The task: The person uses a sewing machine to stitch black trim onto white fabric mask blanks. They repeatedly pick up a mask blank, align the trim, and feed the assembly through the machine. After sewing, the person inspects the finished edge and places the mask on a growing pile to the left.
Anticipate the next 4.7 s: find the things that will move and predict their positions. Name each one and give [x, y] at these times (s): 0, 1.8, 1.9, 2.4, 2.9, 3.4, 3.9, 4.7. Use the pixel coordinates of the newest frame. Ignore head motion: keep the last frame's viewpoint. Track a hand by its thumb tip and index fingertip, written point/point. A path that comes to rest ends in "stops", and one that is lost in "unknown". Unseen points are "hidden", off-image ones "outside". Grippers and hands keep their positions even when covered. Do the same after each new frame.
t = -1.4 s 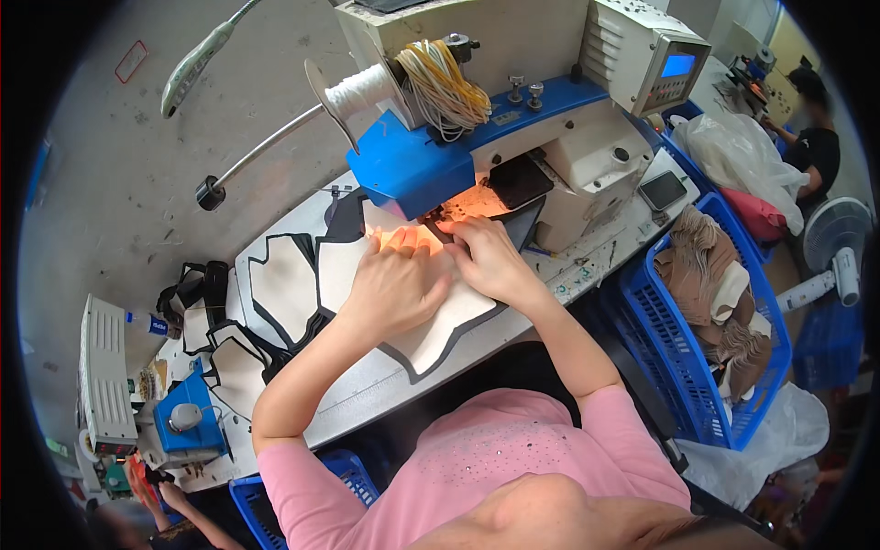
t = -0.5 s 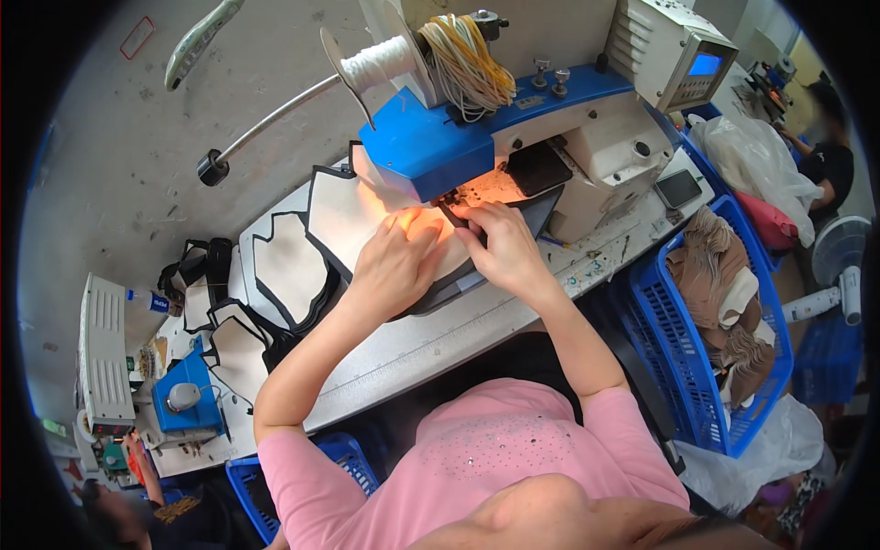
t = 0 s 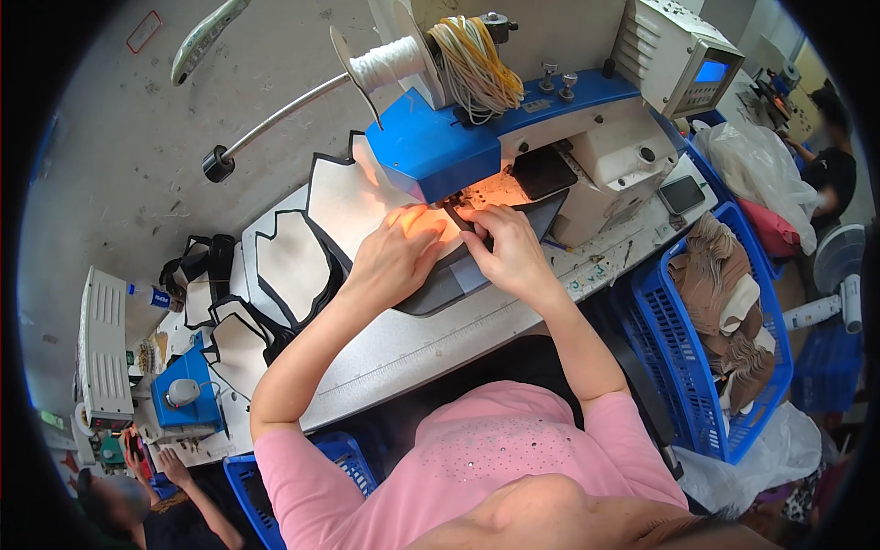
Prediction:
white fabric piece with black trim: [369, 220] [379, 284] [379, 281] [354, 251] [369, 268] [429, 296] [393, 246] [315, 241]
left hand: [436, 248]/[436, 230] [444, 261]/[441, 236] [442, 260]/[441, 235] [415, 237]/[436, 217] [409, 232]/[427, 209] [433, 247]/[425, 222] [413, 208]/[407, 194] [298, 183]/[297, 179]
right hand: [467, 233]/[466, 220] [480, 237]/[479, 225] [480, 236]/[478, 224] [481, 239]/[477, 226] [482, 242]/[478, 235] [476, 250]/[476, 234] [456, 230]/[460, 213] [457, 233]/[452, 218]

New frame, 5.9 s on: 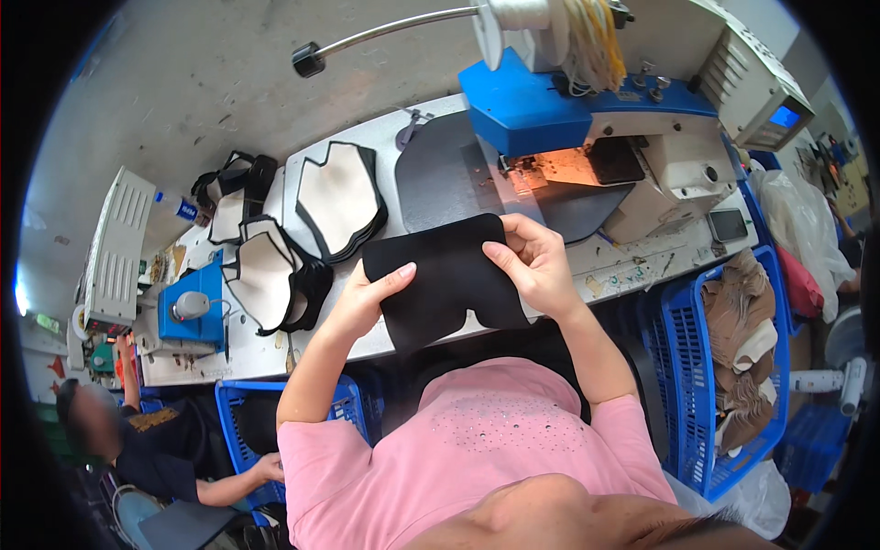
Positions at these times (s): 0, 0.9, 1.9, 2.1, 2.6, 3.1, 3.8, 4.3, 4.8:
white fabric piece with black trim: [443, 275] [268, 263] stops
white fabric piece with black trim: [337, 198] [337, 198] [342, 186] [351, 182] [457, 169] [515, 247] [502, 258] [490, 246] [478, 207]
left hand: [406, 261]/[414, 252] [245, 300]/[255, 297] [377, 209]/[369, 204] [359, 199]/[359, 202] [332, 186]/[338, 184] [482, 240]/[492, 200] [521, 246]/[509, 209] [513, 217]/[503, 199] [508, 219]/[496, 191]
right hand: [486, 244]/[479, 228] [510, 226]/[500, 216] [500, 232]/[490, 221] [490, 229]/[481, 218] [467, 217]/[461, 200] [503, 243]/[499, 220] [527, 207]/[525, 182] [528, 194]/[527, 179] [531, 196]/[528, 186]

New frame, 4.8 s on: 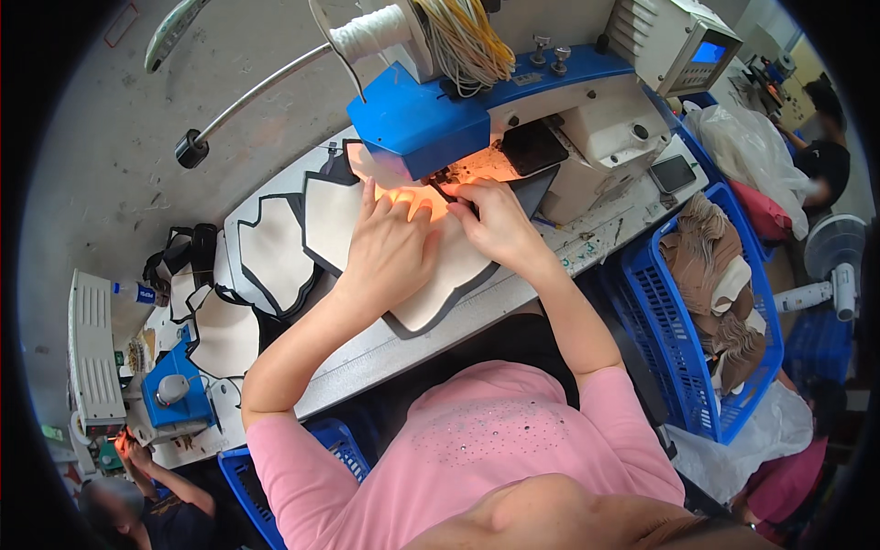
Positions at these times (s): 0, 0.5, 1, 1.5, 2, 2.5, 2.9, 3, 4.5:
white fabric piece with black trim: [388, 243] [364, 205] [332, 214] [367, 260] [339, 224] [383, 272] [415, 268] [400, 254] [376, 294]
left hand: [435, 236]/[418, 209] [406, 217]/[417, 198] [393, 213]/[408, 197] [424, 229]/[427, 207] [394, 210]/[417, 191] [407, 228]/[413, 196] [418, 234]/[404, 204] [416, 222]/[395, 189] [326, 286]/[327, 267]
right hand: [453, 205]/[450, 195] [450, 205]/[447, 190] [458, 199]/[453, 188] [455, 200]/[451, 192] [458, 200]/[451, 191] [455, 203]/[452, 194] [449, 211]/[449, 193] [449, 214]/[446, 197] [415, 265]/[422, 236]

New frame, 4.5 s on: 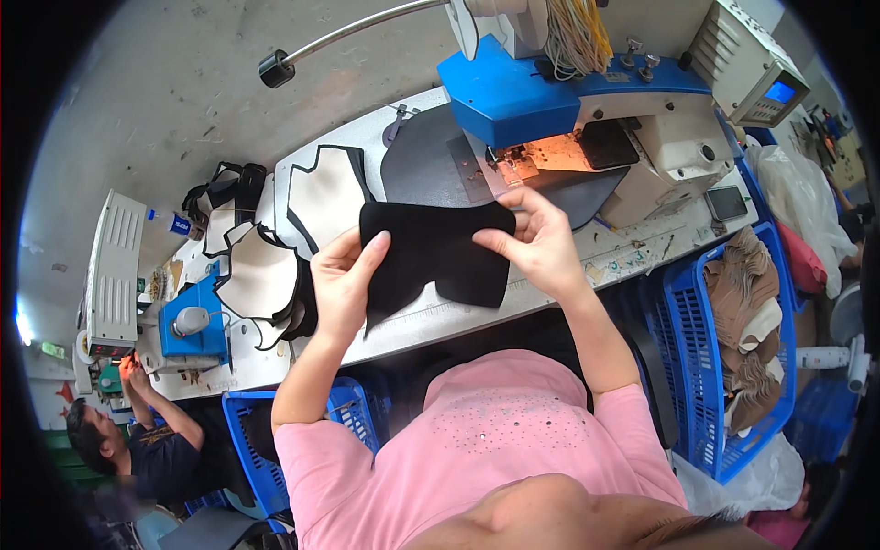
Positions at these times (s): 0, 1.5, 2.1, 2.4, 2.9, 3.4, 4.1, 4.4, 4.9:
white fabric piece with black trim: [435, 254] [474, 283] [260, 269] [251, 283] stops
left hand: [384, 237]/[387, 219] [473, 247]/[469, 241] [245, 301]/[242, 293] [275, 313]/[266, 286] [290, 309]/[287, 300] [285, 324]/[281, 316] [302, 281]/[295, 270] [365, 243]/[355, 224] [362, 241]/[357, 226]
right hand: [478, 235]/[489, 208] [491, 239]/[492, 236] [495, 197]/[490, 183] [493, 200]/[487, 195] unknown

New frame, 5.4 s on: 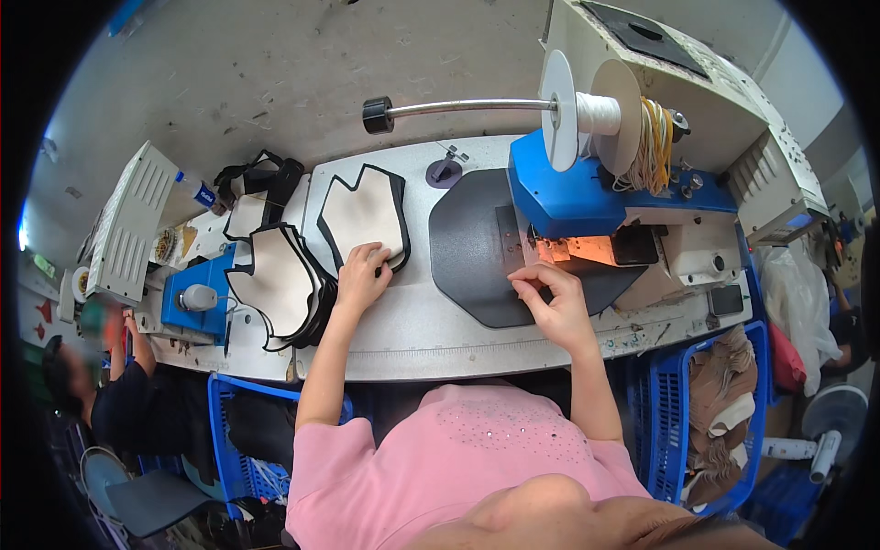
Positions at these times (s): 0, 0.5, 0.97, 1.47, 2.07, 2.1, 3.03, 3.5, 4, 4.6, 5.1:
white fabric piece with black trim: [364, 217] [442, 237] [505, 328] [513, 320] [508, 308] [507, 309] [493, 274] [484, 239] [475, 203] [480, 196] [474, 191]
left hand: [385, 265]/[384, 252] [417, 290]/[414, 293] [508, 291]/[513, 256] [530, 282]/[527, 253] [534, 271]/[528, 256] [533, 270]/[527, 257] [530, 282]/[524, 250] [523, 278]/[526, 253] [508, 257]/[525, 246] [503, 260]/[527, 251] [505, 249]/[527, 242]
right hand: [517, 285]/[514, 279] [514, 272]/[510, 253] [540, 304]/[541, 278] [543, 272]/[546, 246] [546, 258]/[547, 237] [546, 259]/[547, 238] [548, 265]/[548, 251] [547, 264]/[550, 255] [544, 264]/[549, 250] [566, 269]/[566, 263] [564, 269]/[565, 264]

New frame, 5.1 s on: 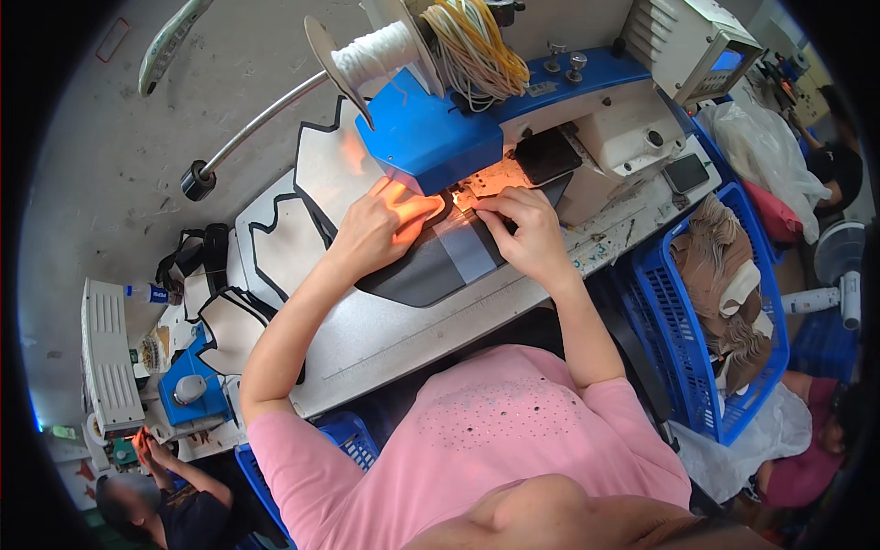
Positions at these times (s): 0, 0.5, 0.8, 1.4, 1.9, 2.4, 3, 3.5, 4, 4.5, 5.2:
white fabric piece with black trim: [351, 181] [346, 179] [335, 197] [387, 282] [379, 264] [353, 241] [359, 254] [417, 289] [423, 274] [387, 232] [329, 201]
left hand: [418, 219]/[436, 202] [414, 214]/[429, 200] [418, 213]/[428, 198] [438, 241]/[434, 216] [433, 246]/[436, 212] [408, 228]/[431, 204] [401, 223]/[432, 199] [426, 240]/[428, 206] [440, 236]/[418, 205] [403, 191]/[404, 174] [303, 162]/[300, 155]

